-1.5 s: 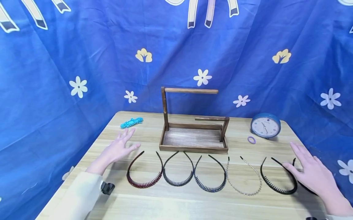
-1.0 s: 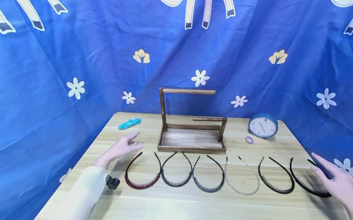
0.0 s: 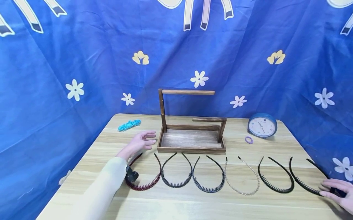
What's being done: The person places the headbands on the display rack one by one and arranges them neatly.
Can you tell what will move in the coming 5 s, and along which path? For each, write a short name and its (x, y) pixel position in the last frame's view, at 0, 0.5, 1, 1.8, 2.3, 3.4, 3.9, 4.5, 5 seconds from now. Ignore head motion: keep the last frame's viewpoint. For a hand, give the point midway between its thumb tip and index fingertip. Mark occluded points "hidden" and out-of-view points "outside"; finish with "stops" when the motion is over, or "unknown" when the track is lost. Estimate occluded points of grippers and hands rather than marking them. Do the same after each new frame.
black toothed headband: (311, 181) (311, 180) (309, 179) (295, 163) (278, 154) (249, 137) (245, 128) (236, 111) (226, 102)
right hand: (313, 191) (308, 195) (307, 195) (291, 175) (275, 165) (248, 143) (241, 129) (232, 111) (222, 100)

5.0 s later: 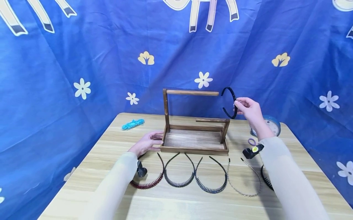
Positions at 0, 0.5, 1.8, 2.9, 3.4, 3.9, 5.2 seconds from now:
black toothed headband: (231, 103) (220, 100) (199, 102) (179, 102) (170, 103) (168, 101) (168, 100)
right hand: (226, 101) (215, 97) (190, 93) (169, 93) (159, 94) (157, 92) (175, 105)

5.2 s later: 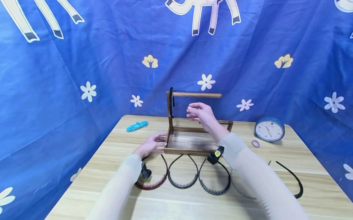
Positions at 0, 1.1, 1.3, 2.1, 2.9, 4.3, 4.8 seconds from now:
black toothed headband: (292, 182) (292, 182) (292, 182) (292, 182) (292, 182) (283, 176) (285, 175)
right hand: (179, 107) (206, 133) (214, 137) (264, 151) (288, 176) (282, 189) (281, 182)

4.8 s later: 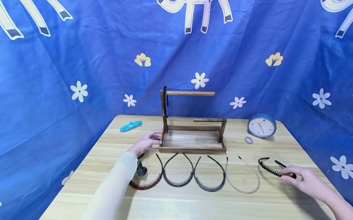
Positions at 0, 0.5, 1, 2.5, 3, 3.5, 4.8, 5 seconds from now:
black toothed headband: (277, 169) (267, 160) (264, 152) (246, 124) (241, 108) (231, 100) (194, 97) (188, 98)
right hand: (273, 177) (270, 168) (264, 157) (244, 122) (236, 105) (225, 95) (185, 91) (179, 92)

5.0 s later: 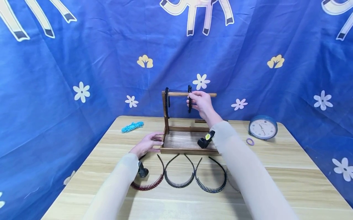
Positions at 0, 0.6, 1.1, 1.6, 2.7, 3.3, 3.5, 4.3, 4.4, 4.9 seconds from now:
black toothed headband: (190, 99) (177, 101) stops
right hand: (181, 93) (167, 94) (165, 96) (167, 96) (191, 115) (209, 134) (215, 140) (243, 167) (244, 172) (242, 190)

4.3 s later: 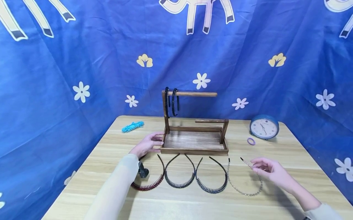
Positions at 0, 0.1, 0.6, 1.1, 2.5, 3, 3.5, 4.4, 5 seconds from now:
thin silver beaded headband: (245, 181) (245, 181) (245, 181) (244, 182) (247, 173) (250, 163) (253, 152) (250, 129) (245, 110)
right hand: (244, 167) (245, 172) (243, 190) (246, 198) (247, 185) (251, 173) (254, 160) (247, 127) (241, 106)

